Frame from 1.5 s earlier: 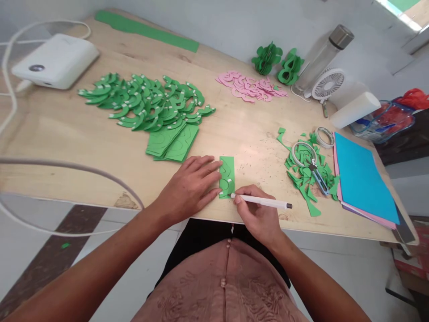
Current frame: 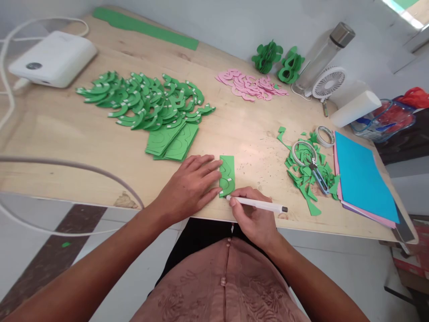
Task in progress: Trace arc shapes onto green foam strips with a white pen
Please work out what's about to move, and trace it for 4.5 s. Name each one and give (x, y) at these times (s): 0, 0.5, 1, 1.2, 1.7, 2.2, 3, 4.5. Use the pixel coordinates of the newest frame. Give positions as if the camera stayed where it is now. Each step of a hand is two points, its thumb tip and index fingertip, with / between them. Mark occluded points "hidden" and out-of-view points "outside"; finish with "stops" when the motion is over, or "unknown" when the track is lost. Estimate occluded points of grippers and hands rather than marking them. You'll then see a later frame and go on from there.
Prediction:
white pen: (257, 204) (264, 201) (267, 197) (266, 196) (265, 190) (265, 186) (246, 210) (239, 213)
right hand: (234, 198)/(230, 202) (240, 196)/(236, 198) (244, 193)/(241, 195) (244, 192)/(241, 194) (244, 186)/(241, 188) (242, 182)/(240, 182) (232, 191)/(226, 184) (228, 191)/(222, 183)

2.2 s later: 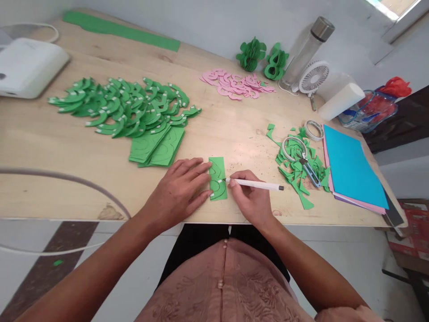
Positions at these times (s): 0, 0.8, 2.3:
white pen: (255, 184) (237, 211) (231, 215)
right hand: (232, 182)/(230, 183) (222, 193)/(215, 186) (218, 193)/(211, 185)

